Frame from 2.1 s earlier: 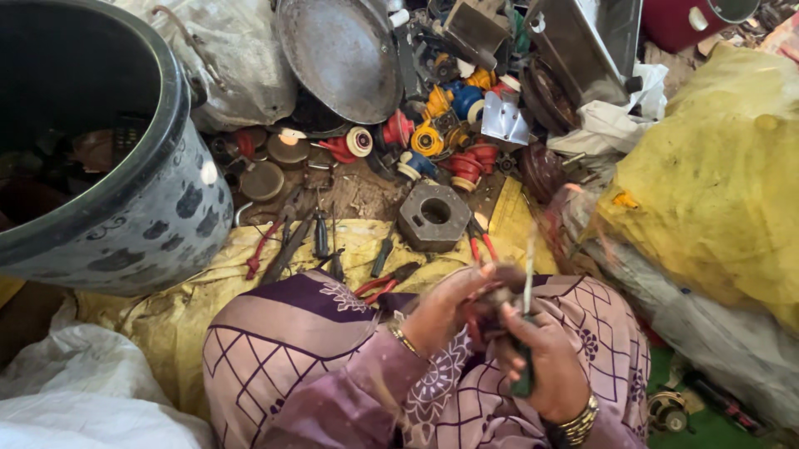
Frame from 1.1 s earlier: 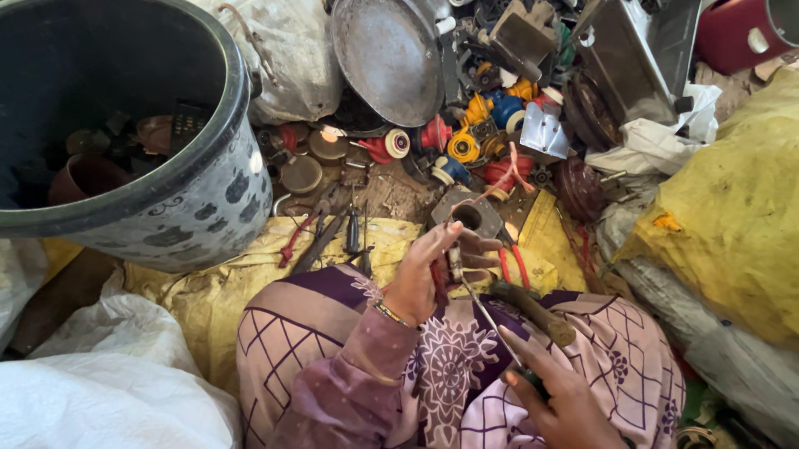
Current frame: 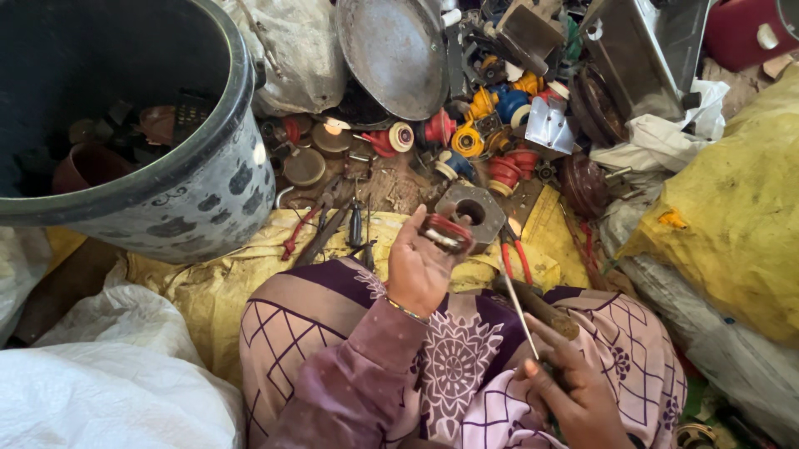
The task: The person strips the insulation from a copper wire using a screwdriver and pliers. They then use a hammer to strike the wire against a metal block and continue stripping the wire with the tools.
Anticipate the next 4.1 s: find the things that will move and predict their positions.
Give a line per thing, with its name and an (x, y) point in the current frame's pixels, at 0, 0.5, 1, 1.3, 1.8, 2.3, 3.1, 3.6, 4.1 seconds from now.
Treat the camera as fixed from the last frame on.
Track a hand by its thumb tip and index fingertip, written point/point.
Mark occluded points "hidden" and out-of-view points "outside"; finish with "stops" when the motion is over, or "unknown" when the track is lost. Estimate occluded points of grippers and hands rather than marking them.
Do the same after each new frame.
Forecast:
green-handled screwdriver: (531, 343) (504, 343) (501, 338) (502, 337) (503, 339) (494, 329) (582, 323) (513, 288) (509, 272)
red coil of copper wire: (447, 233) (476, 254) (477, 254) (477, 255) (479, 261) (470, 262) (466, 294) (481, 299) (467, 294)
small white plastic bobbin: (441, 238) hidden hidden hidden hidden hidden (477, 280) stops
left hand: (419, 211)/(443, 209) (459, 235)/(455, 209) (453, 229)/(472, 221) (456, 230)/(476, 223) (458, 234)/(482, 227) (451, 243)/(473, 226) (475, 256)/(518, 252) (486, 269)/(528, 252) (469, 270)/(518, 232)
right hand: (530, 369)/(530, 323) (505, 386)/(501, 330) (500, 370)/(500, 321) (503, 367)/(501, 315) (499, 366)/(499, 315) (495, 363)/(493, 315) (537, 328)/(541, 317) (488, 298)/(499, 281) (491, 278)/(493, 265)

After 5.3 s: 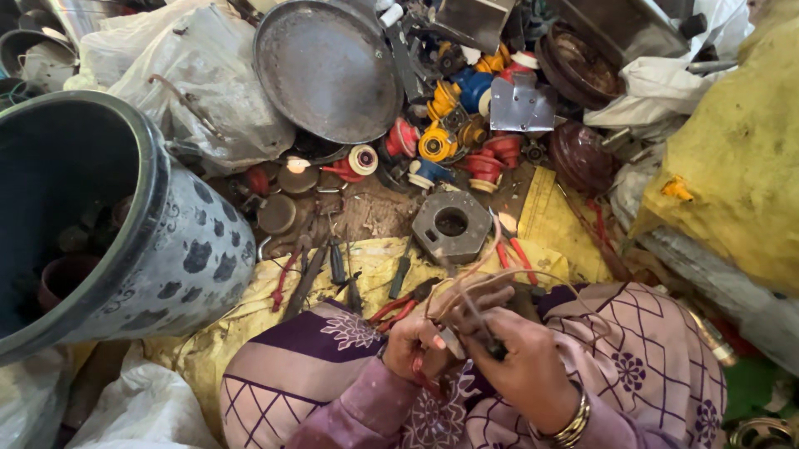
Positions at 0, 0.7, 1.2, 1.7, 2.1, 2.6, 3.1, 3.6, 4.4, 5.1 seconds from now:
green-handled screwdriver: (483, 331) (461, 335) (548, 308) (546, 313) (548, 313) (558, 308) (565, 312) (642, 276) hidden hidden
red coil of copper wire: (431, 353) (442, 342) (490, 283) (491, 287) (486, 295) (492, 298) (500, 293) (603, 246) (522, 257) (474, 294)
small white plastic bobbin: (451, 342) (466, 323) (475, 311) (472, 307) (476, 313) (467, 315) (456, 288) (376, 252) hidden hidden
left hand: (431, 340)/(486, 273) (428, 302)/(457, 278) (467, 311)/(467, 290) (463, 314)/(463, 299) (474, 318)/(467, 300) (473, 324)/(473, 298) (456, 303)/(458, 284) (381, 261)/(363, 253) (330, 277)/(334, 269) (478, 292)/(476, 261)
right hand: (467, 344)/(465, 323) (443, 371)/(442, 333) (529, 299)/(513, 303) (510, 313)/(505, 304) (515, 318)/(504, 311) (528, 313)/(512, 306) (528, 314)/(515, 299) (636, 255)/(618, 256) (549, 245)/(540, 263) (503, 303)/(486, 292)

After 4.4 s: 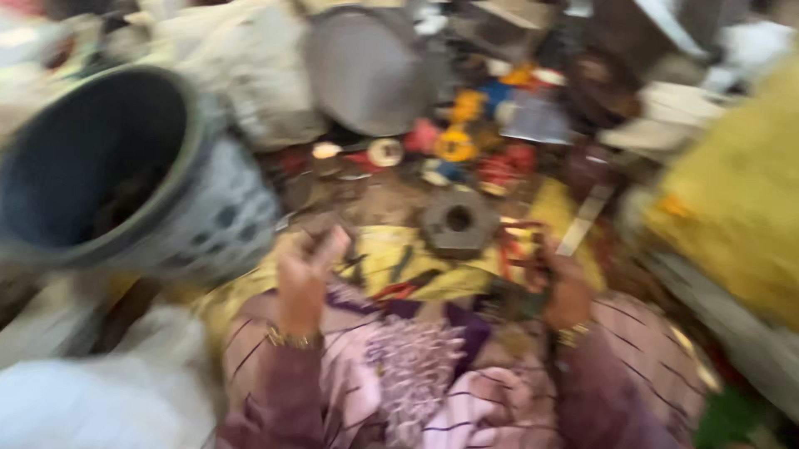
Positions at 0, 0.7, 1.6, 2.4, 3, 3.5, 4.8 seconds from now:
red coil of copper wire: (522, 249) (470, 274) (459, 273) (447, 265) (433, 254) (385, 241) (371, 232)
red-handled cutting pliers: (504, 241) (504, 241) (504, 241) (504, 241) (504, 241) (512, 258) (506, 211)
left hand: (341, 237)/(346, 232) (472, 271)/(476, 245) (465, 274)/(470, 262) (441, 251)/(450, 259) (436, 247)/(440, 237) (379, 225)/(379, 221) (365, 221)/(365, 219)
right hand: (549, 240)/(539, 257) (495, 285)/(482, 275) (494, 255)/(485, 266) (513, 251)/(500, 266) (490, 271)/(493, 277) (512, 269)/(532, 257) (519, 220)/(507, 254)

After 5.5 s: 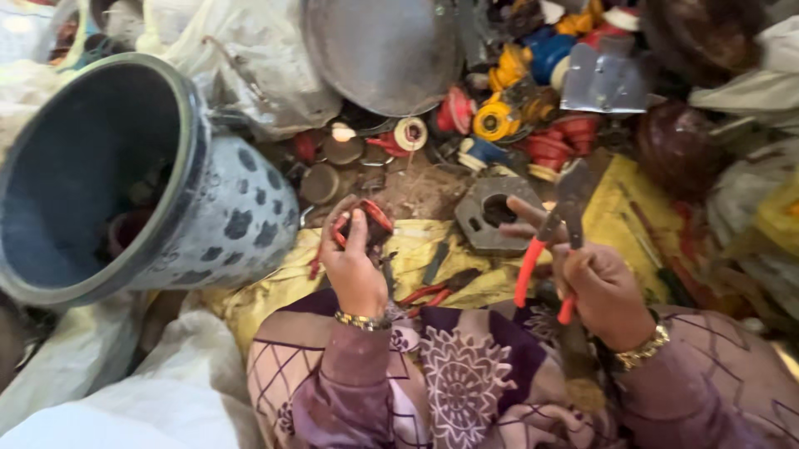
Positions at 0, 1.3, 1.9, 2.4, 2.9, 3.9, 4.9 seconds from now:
red coil of copper wire: (362, 224) (408, 239) (418, 243) (416, 241) (478, 282) (424, 232) (423, 232)
red-handled cutting pliers: (558, 234) (481, 286) (485, 286) (495, 283) (569, 225) (543, 233) (491, 267)
left hand: (355, 214)/(353, 201) (417, 240)/(413, 215) (428, 243)/(427, 224) (422, 240)/(419, 220) (500, 282)/(504, 268) (409, 214)/(424, 212) (404, 219)/(415, 208)
right hand: (571, 256)/(573, 293) (491, 297)/(511, 336) (501, 288)/(519, 332) (501, 282)/(509, 325) (589, 237)/(555, 276) (541, 245)/(521, 261) (484, 288)/(505, 292)

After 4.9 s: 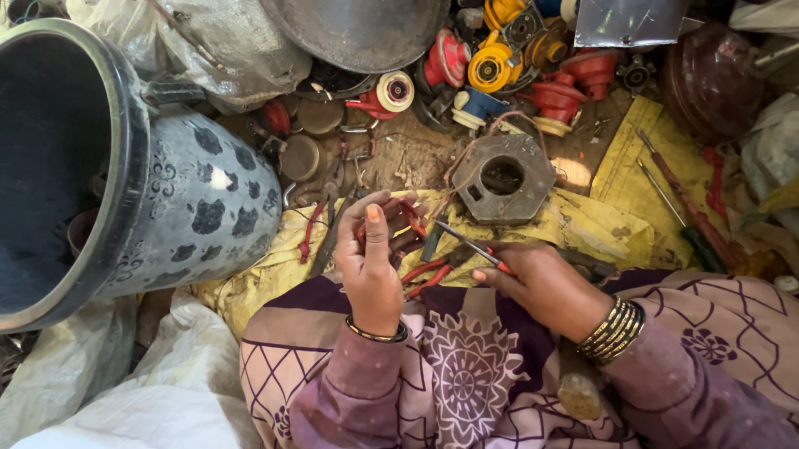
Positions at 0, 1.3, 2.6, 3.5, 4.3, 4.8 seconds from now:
red coil of copper wire: (397, 223) (410, 226) (385, 222) (418, 230) (412, 226) (441, 256)
red-handled cutting pliers: (482, 251) (501, 232) (562, 170) (486, 243) (523, 212) (568, 181)
left hand: (373, 212)/(386, 194) (374, 207)/(403, 201) (339, 204)/(369, 188) (384, 207)/(408, 194) (375, 205)/(400, 192) (420, 220)/(455, 228)
right hand: (475, 274)/(500, 275) (484, 252)/(491, 263) (552, 184)/(541, 191) (482, 264)/(500, 253) (505, 228)/(503, 232) (586, 184)/(556, 227)

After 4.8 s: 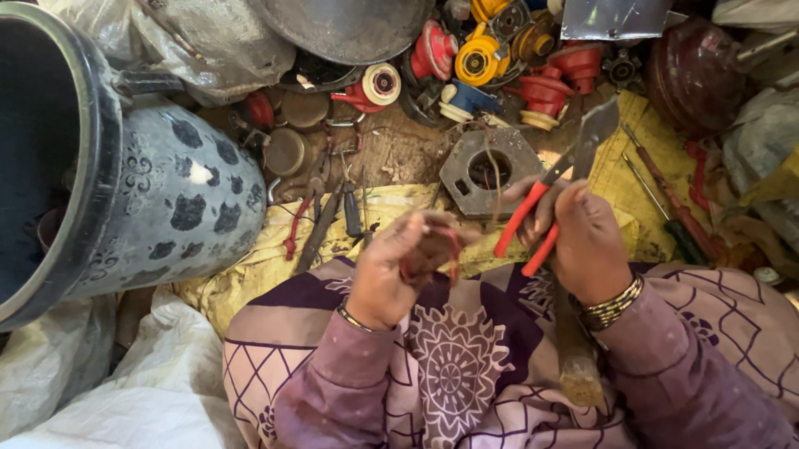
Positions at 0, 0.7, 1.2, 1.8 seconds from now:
red coil of copper wire: (432, 253) (479, 286) (394, 222) (401, 223)
red-handled cutting pliers: (559, 181) (522, 207) (566, 161) (474, 238)
left hand: (411, 217)/(447, 226) (463, 246)/(492, 261) (363, 196)/(384, 192) (379, 207)/(396, 194)
right hand: (577, 183)/(546, 226) (533, 192)/(492, 229) (570, 171)/(557, 208) (469, 259)/(489, 256)

